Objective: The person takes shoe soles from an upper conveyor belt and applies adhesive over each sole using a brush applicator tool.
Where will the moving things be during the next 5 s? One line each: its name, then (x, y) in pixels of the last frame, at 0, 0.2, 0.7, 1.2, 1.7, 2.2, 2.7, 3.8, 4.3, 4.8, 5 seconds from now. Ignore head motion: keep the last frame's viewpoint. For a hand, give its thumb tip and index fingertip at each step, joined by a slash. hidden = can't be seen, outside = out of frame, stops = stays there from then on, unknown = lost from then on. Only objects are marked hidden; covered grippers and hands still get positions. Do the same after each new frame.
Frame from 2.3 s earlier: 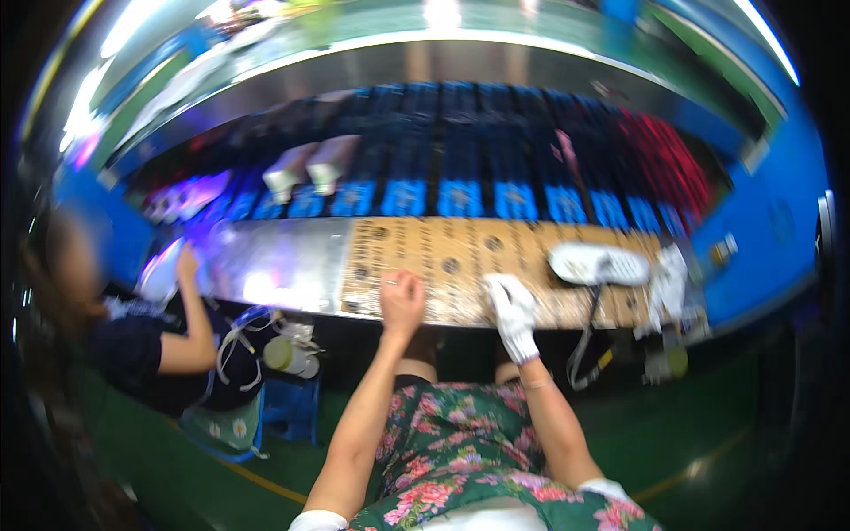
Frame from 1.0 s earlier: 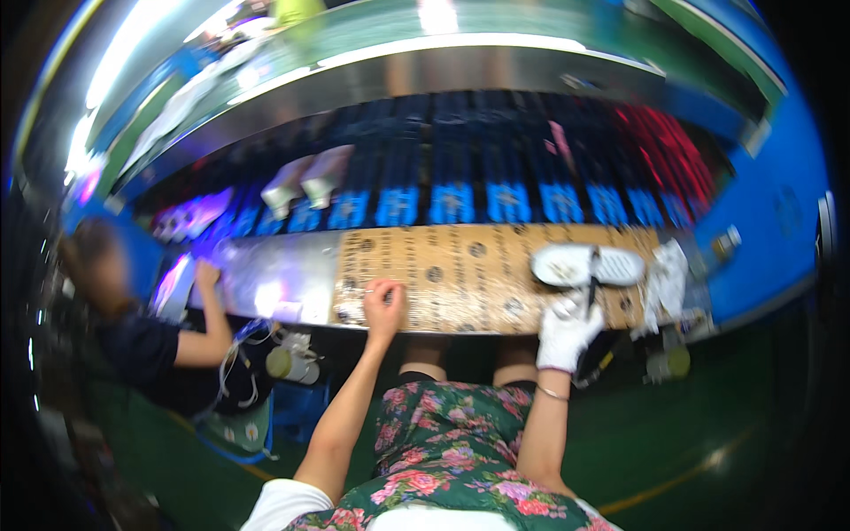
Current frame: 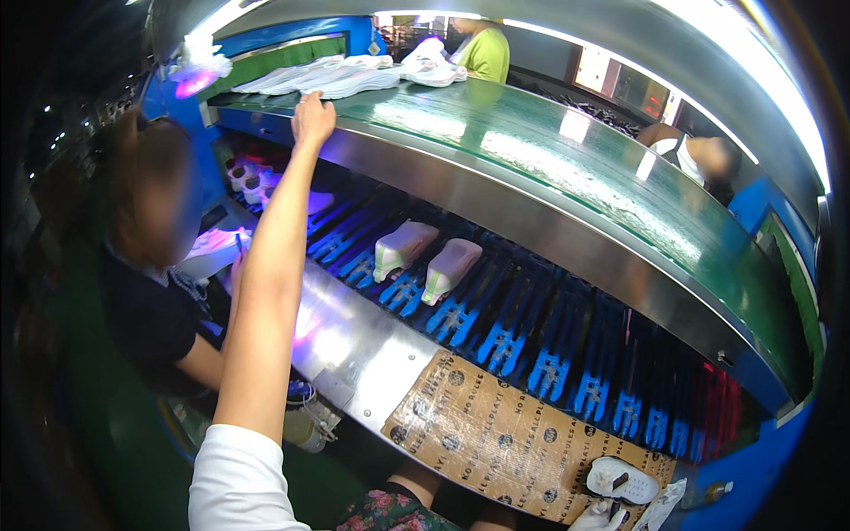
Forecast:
white shoe sole with pink edge: (356, 84) (356, 84) (348, 85) (343, 126) (451, 405) (509, 398) (470, 508) (458, 519) (472, 521) stops
black-handled glue brush with hose: (615, 504) (617, 503) (610, 509) (601, 487) (620, 488) (595, 498) (515, 516) (519, 523) (537, 530) (524, 518) (524, 516)
left hand: (327, 101)/(318, 90) (320, 96)/(309, 79) (319, 101)/(313, 91) (317, 153)/(309, 150) (399, 353)/(417, 342) (510, 407)/(506, 388) (435, 473)/(494, 495) (425, 485)/(478, 502) (448, 485)/(494, 500) (445, 484)/(506, 512) (445, 484)/(508, 511)
right hand: (626, 507)/(626, 495) (629, 506)/(629, 488) (618, 513)/(617, 495) (609, 493)/(610, 486) (612, 485)/(621, 474) (590, 496)/(603, 476) (511, 509)/(516, 498) (501, 516)/(508, 505) (518, 520)/(528, 510) (519, 516)/(528, 503) (519, 516)/(530, 503)

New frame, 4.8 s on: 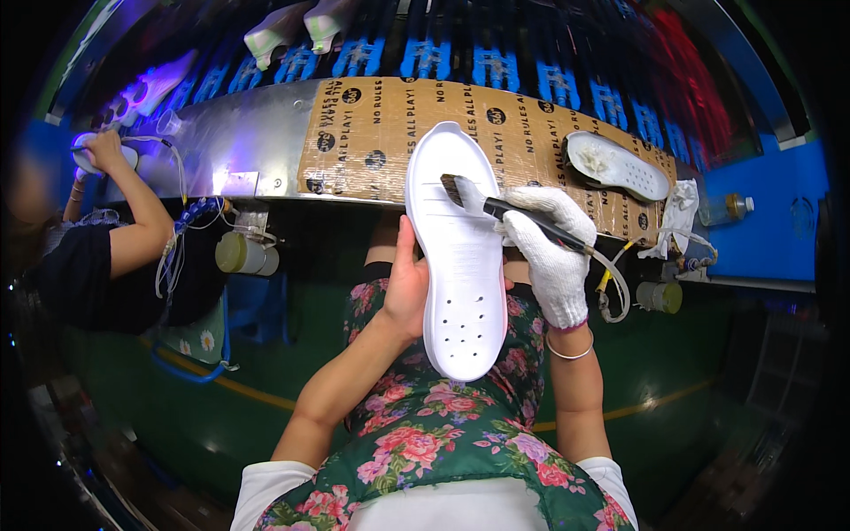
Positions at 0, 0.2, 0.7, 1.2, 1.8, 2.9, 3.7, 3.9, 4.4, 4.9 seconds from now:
white shoe sole with pink edge: (460, 252) (459, 250) (468, 242) (483, 238) (485, 231) (490, 171) stops
black-handled glue brush with hose: (507, 212) (505, 208) (511, 235) (541, 228) (547, 251) (642, 188) (636, 180) (636, 178) (638, 187) (631, 193)
left hand: (392, 215)/(492, 228) (392, 215)/(493, 225) (404, 203)/(494, 210) (424, 198)/(516, 219) (421, 191)/(513, 201) (443, 134)/(520, 149) (439, 137)/(516, 151) (444, 136)/(515, 151) (445, 136)/(517, 152) (438, 140)/(516, 151)
right hand: (505, 220)/(508, 197) (504, 219)/(510, 195) (512, 249)/(510, 228) (537, 245)/(547, 221) (543, 256)/(547, 236) (645, 189)/(648, 180) (636, 181)/(640, 171) (636, 180)/(640, 169) (646, 188)/(644, 179) (640, 195)/(638, 188)

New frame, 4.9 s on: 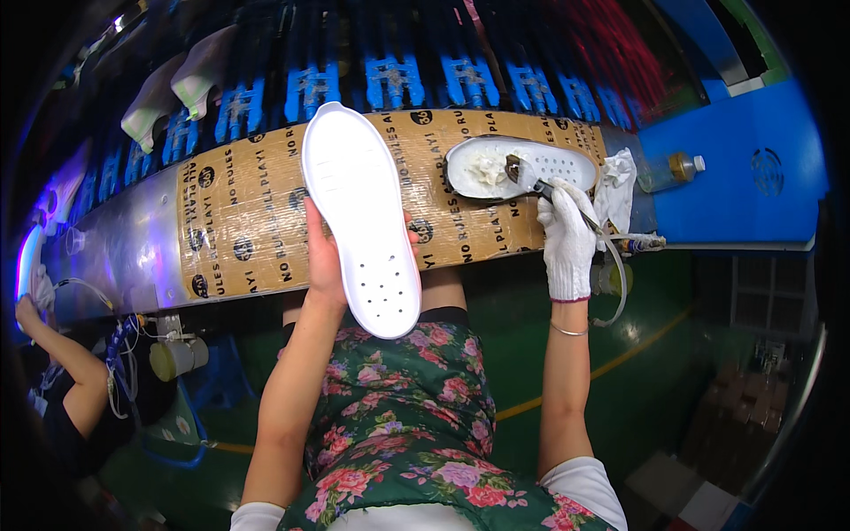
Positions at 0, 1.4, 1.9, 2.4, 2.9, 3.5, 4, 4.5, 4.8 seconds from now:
white shoe sole with pink edge: (363, 220) (430, 230) (398, 282) (386, 309) (385, 307) (374, 309) (353, 302) (331, 297) (321, 294)
black-handled glue brush with hose: (549, 190) (537, 202) (437, 264) (406, 282) (378, 300) (365, 337) (358, 363) (353, 345) (351, 350)
left hand: (301, 201)/(391, 187) (361, 196)/(461, 201) (320, 264)/(425, 251) (309, 291)/(407, 289) (317, 303)/(400, 266) (306, 305)/(387, 268) (280, 309)/(367, 259) (253, 297)/(322, 254) (243, 301)/(328, 247)
right hand: (559, 192)/(556, 181) (561, 219)/(555, 182) (435, 273)/(443, 245) (406, 298)/(413, 268) (376, 306)/(366, 295) (370, 342)/(352, 339) (364, 369)/(349, 363) (360, 357)/(345, 349) (357, 368)/(347, 357)

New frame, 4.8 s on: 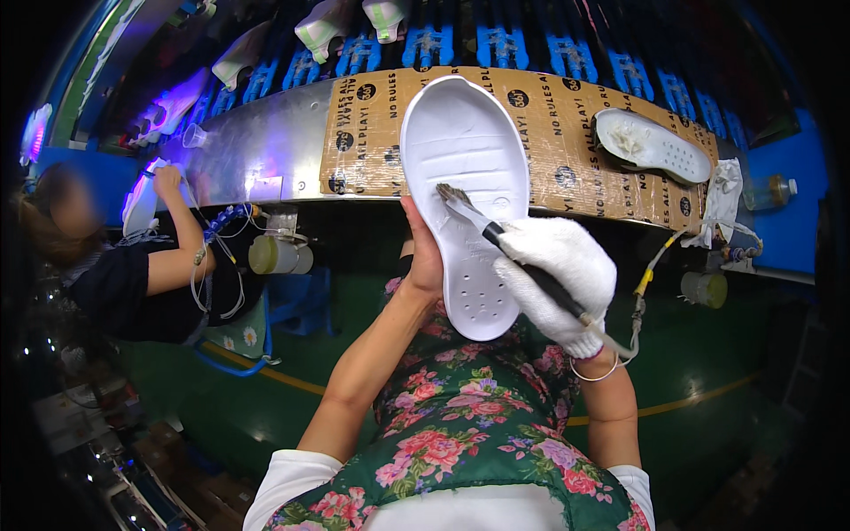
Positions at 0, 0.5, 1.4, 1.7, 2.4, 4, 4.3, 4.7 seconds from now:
white shoe sole with pink edge: (466, 210) (451, 199) (416, 181) (418, 172) (414, 165) (507, 211) (501, 227) (494, 217)
black-handled glue brush with hose: (505, 243) (495, 277) (471, 301) (467, 290) (462, 301) (466, 307) stops
left hand: (387, 195)/(480, 171) (371, 184)/(494, 173) (339, 175)/(466, 148) (343, 165)/(466, 143) (334, 151)/(452, 123) (529, 156)/(514, 179) (541, 176)/(523, 191) (533, 162)/(520, 174)
right hand: (501, 269)/(503, 244) (494, 296)/(496, 271) (472, 311)/(472, 293) (472, 304)/(467, 285) (468, 313)/(466, 295) (468, 315)/(462, 290) (471, 311)/(463, 290) (475, 321)/(465, 301)

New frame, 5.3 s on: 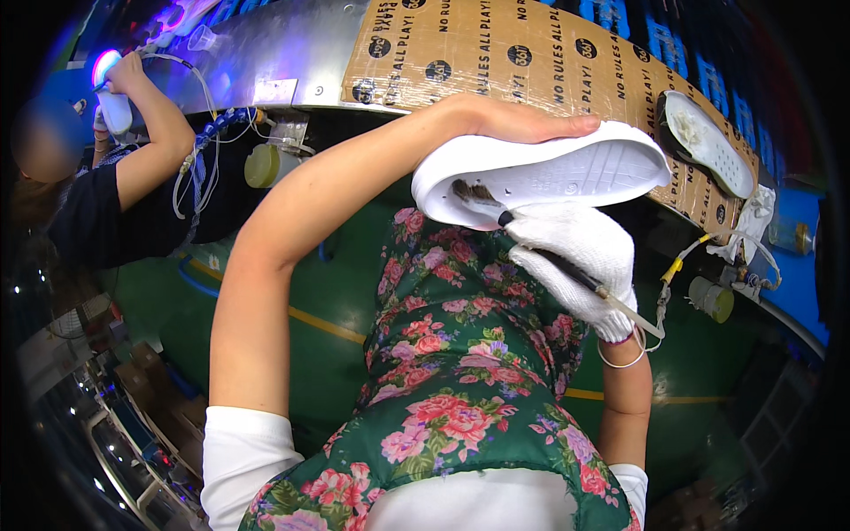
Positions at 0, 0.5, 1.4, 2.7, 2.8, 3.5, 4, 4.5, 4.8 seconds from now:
white shoe sole with pink edge: (542, 173) (535, 179) (554, 163) (536, 165) (527, 170) (502, 158) (529, 160) (524, 155) (509, 143)
black-handled glue brush with hose: (522, 232) (526, 239) (547, 239) (599, 234) (596, 230) (581, 172) (582, 187) stops
left hand: (609, 127)/(578, 138) (604, 150)/(579, 143) (610, 104)/(591, 130) (437, 120)/(536, 128) (451, 152)/(541, 129) (431, 154)/(526, 132) (477, 175)/(549, 158) (473, 165)/(555, 151) (455, 145)/(536, 127)
right hand: (520, 253)/(521, 230) (520, 269)/(519, 243) (548, 244)/(553, 217) (580, 247)/(599, 213) (583, 247)/(602, 212) (566, 206)/(592, 165) (567, 202)/(602, 169) (557, 201)/(589, 171) (552, 208)/(579, 178)

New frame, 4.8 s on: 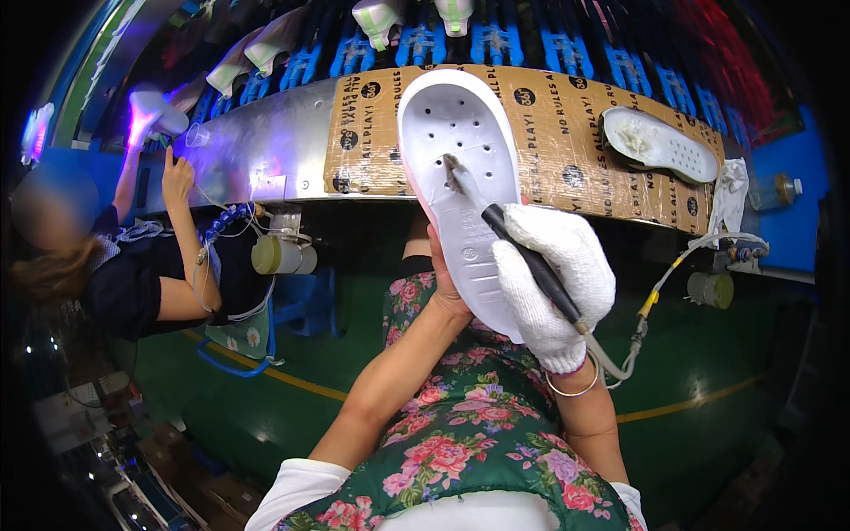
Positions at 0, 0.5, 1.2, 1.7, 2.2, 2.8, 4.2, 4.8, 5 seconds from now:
white shoe sole with pink edge: (466, 207) (456, 181) (427, 170) (435, 162) (442, 172) (467, 160) (510, 205) (495, 218) (500, 224)
black-handled glue brush with hose: (507, 231) (468, 260) (456, 279) (479, 264) (495, 267) (487, 277) (495, 283) (583, 201) (595, 188)
left hand: (417, 220)/(491, 185) (397, 204)/(499, 170) (376, 186)/(463, 149) (367, 179)/(462, 130) (367, 168)/(475, 139) (394, 130)/(500, 129) (488, 143)/(539, 193) (453, 169)/(526, 190) (448, 181)/(529, 197)
right hand: (493, 258)/(504, 229) (472, 271)/(480, 246) (463, 299)/(461, 273) (473, 292)/(475, 269) (490, 288)/(493, 262) (482, 301)/(486, 278) (494, 311)/(493, 286) (580, 212)/(584, 189) (580, 203)/(587, 184)

